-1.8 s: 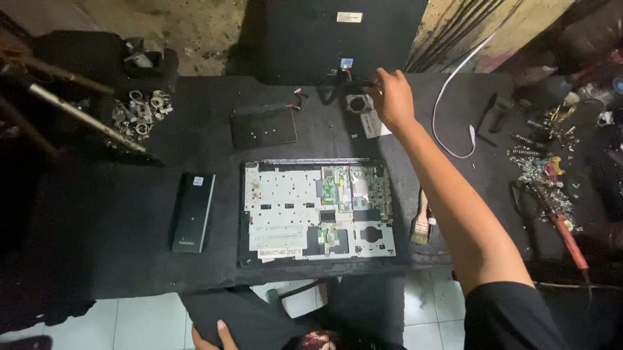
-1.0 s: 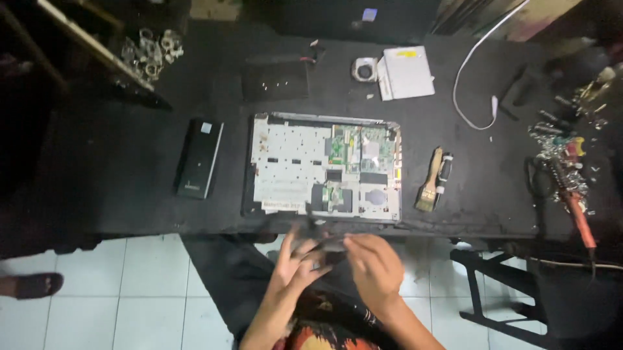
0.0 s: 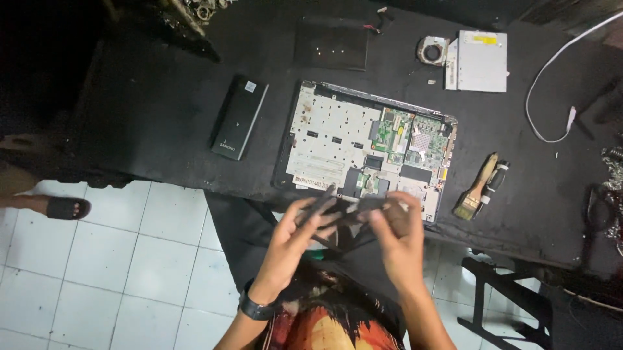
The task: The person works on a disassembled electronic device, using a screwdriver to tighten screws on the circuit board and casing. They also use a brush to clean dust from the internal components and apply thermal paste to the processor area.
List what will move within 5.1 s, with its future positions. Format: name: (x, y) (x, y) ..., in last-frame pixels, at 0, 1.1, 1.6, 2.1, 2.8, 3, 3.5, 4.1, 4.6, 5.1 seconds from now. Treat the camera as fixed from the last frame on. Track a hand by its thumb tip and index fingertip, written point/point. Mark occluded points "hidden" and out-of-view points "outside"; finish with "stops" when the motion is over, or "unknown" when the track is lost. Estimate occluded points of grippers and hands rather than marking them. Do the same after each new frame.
black wired laptop speaker: (375, 204) (338, 200) (334, 187) (337, 182) (338, 181) (363, 188) (420, 224) (437, 205) (435, 200) (434, 199)
black wired laptop speaker: (317, 206) (291, 182) (283, 154) (288, 151) (288, 150) stops
left hand: (318, 219)/(325, 203) (282, 174)/(290, 156) (269, 178)/(270, 162) (271, 180)/(278, 157) (272, 185)/(280, 159) (282, 184)/(284, 165) (421, 231)/(429, 207) (429, 202)/(430, 189) (418, 201)/(423, 185) (421, 199)/(425, 184)
right hand: (372, 216)/(388, 199) (325, 215)/(327, 206) (323, 200)/(324, 194) (326, 197)/(330, 192) (324, 198)/(329, 189) (358, 210)/(343, 186) (420, 249)/(430, 217) (439, 216)/(446, 204) (438, 209)/(442, 204) (437, 207)/(440, 208)

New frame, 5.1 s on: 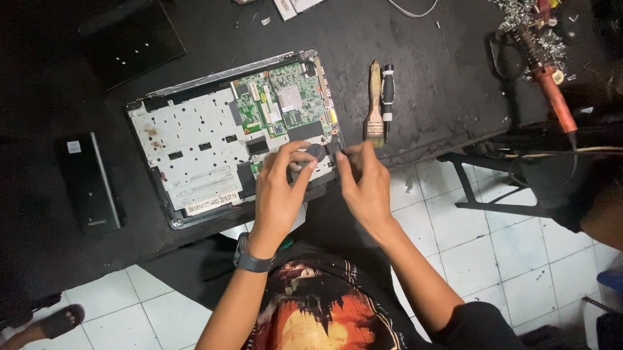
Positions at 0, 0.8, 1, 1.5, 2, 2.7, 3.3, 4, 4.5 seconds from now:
black wired laptop speaker: (335, 150) (348, 145) (342, 143) (332, 137) (345, 136) (342, 138) stops
right hand: (341, 157)/(346, 154) (336, 155)/(359, 137) (332, 154)/(345, 131) (333, 147)/(325, 138) (340, 146)/(334, 130) (341, 141)/(334, 138) stops

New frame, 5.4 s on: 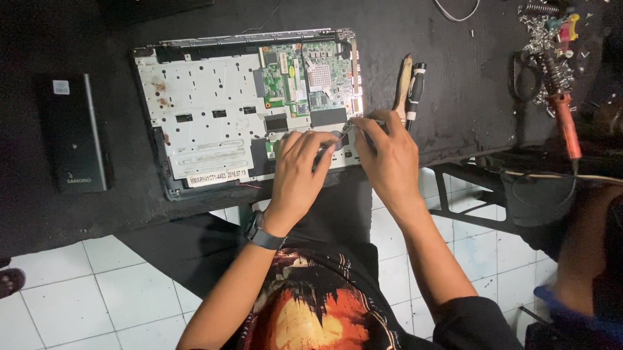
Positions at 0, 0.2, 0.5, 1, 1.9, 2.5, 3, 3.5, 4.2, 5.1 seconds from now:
black wired laptop speaker: (361, 130) (363, 130) (371, 120) (371, 128) (357, 143) (356, 141) (353, 141) (354, 142) stops
black and white screwdriver: (416, 90) (416, 90) (416, 90) (416, 90) (416, 90) (416, 90) (416, 90) (416, 90) (416, 90) (393, 76)
left hand: (333, 148)/(337, 141) (333, 147)/(336, 141) (333, 147)/(336, 141) (333, 146)/(335, 137) (331, 148)/(333, 135) (330, 147)/(331, 134) (336, 152)/(333, 137) (339, 155)/(335, 139) (328, 135)/(327, 126) (165, 258)/(150, 258)
right hand: (363, 133)/(355, 123) (361, 133)/(355, 123) (367, 132)/(371, 110) (372, 139)/(374, 116) (367, 139)/(370, 129) (364, 139)/(376, 132) (363, 139)/(376, 131) (361, 137)/(374, 131) (400, 137)/(401, 134) (394, 68)/(400, 27)

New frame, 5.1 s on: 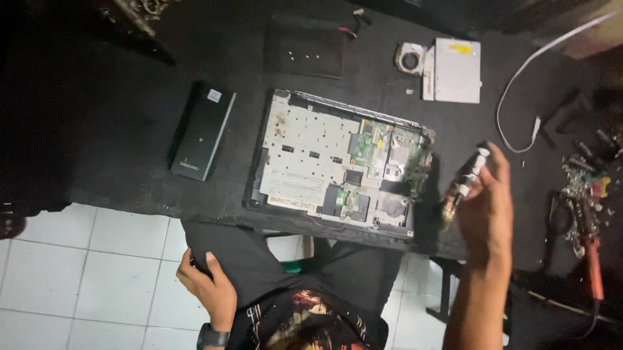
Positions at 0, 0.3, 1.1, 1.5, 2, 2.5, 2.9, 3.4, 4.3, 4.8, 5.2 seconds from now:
black and white screwdriver: (469, 175) (388, 74) (356, 25) (423, 103) (484, 282) (521, 304) (498, 302) (489, 296) (468, 216) (458, 212) (461, 212)
left hand: (207, 256)/(192, 251) (206, 255)/(192, 252) (204, 258)/(190, 255) (198, 267)/(202, 258) (413, 258)/(419, 257) (414, 254)/(413, 246) (411, 261)/(408, 257) (409, 265)/(405, 256) (417, 270)/(428, 235) (417, 267)/(432, 229) (414, 267)/(431, 229)
right hand: (479, 170)/(486, 143) (379, 79)/(414, 46) (343, 26)/outside (409, 109)/(455, 78) (470, 278)/(537, 296) (499, 291)/(591, 337) (471, 291)/(566, 334) (462, 280)/(553, 326) (452, 217)/(510, 218) (443, 210)/(491, 207) (444, 212)/(495, 210)

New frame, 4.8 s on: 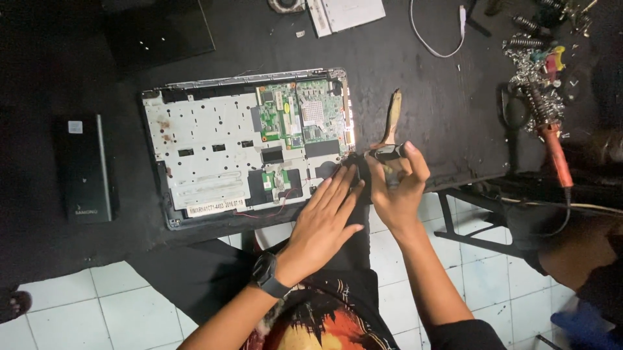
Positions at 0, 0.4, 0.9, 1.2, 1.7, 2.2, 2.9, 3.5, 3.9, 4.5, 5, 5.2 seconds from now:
black and white screwdriver: (386, 154) (388, 153) (404, 140) (405, 140) (400, 135) (400, 134) (401, 140) (374, 155) stops
right hand: (370, 157)/(408, 140) (371, 158)/(411, 143) (394, 141)/(435, 121) (388, 145)/(437, 121) (383, 143)/(429, 118) (384, 140)/(431, 116) (382, 145)/(440, 121) (357, 163)/(387, 146) (354, 160)/(386, 147) (359, 156)/(392, 136) (366, 160)/(390, 143) (353, 156)/(388, 137)

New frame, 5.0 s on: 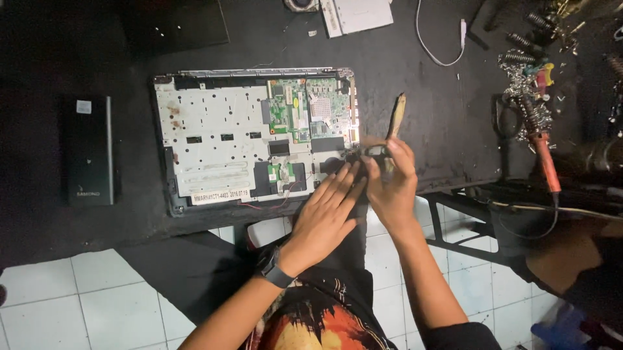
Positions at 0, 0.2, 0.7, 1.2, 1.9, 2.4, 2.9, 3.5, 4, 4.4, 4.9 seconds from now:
black and white screwdriver: (377, 152) (380, 150) (382, 149) (380, 152) (398, 155) (324, 257) (321, 247) (321, 243) (321, 241) (395, 240) (380, 250)
left hand: (356, 220)/(365, 180) (358, 222)/(365, 180) (359, 220)/(364, 182) (358, 219)/(364, 182) (366, 225)/(374, 191) (305, 192)/(296, 169) (292, 144)/(292, 140) (195, 53)/(197, 47) (179, 26)/(174, 30) (238, 165)/(252, 156) (283, 235)/(302, 243)
right hand: (369, 157)/(395, 141) (357, 153)/(396, 133) (359, 155)/(403, 134) (360, 158)/(396, 140) (370, 160)/(420, 144) (320, 266)/(311, 233) (317, 253)/(310, 222) (316, 248)/(309, 218) (316, 247)/(309, 216) (389, 262)/(407, 205) (335, 255)/(343, 232)

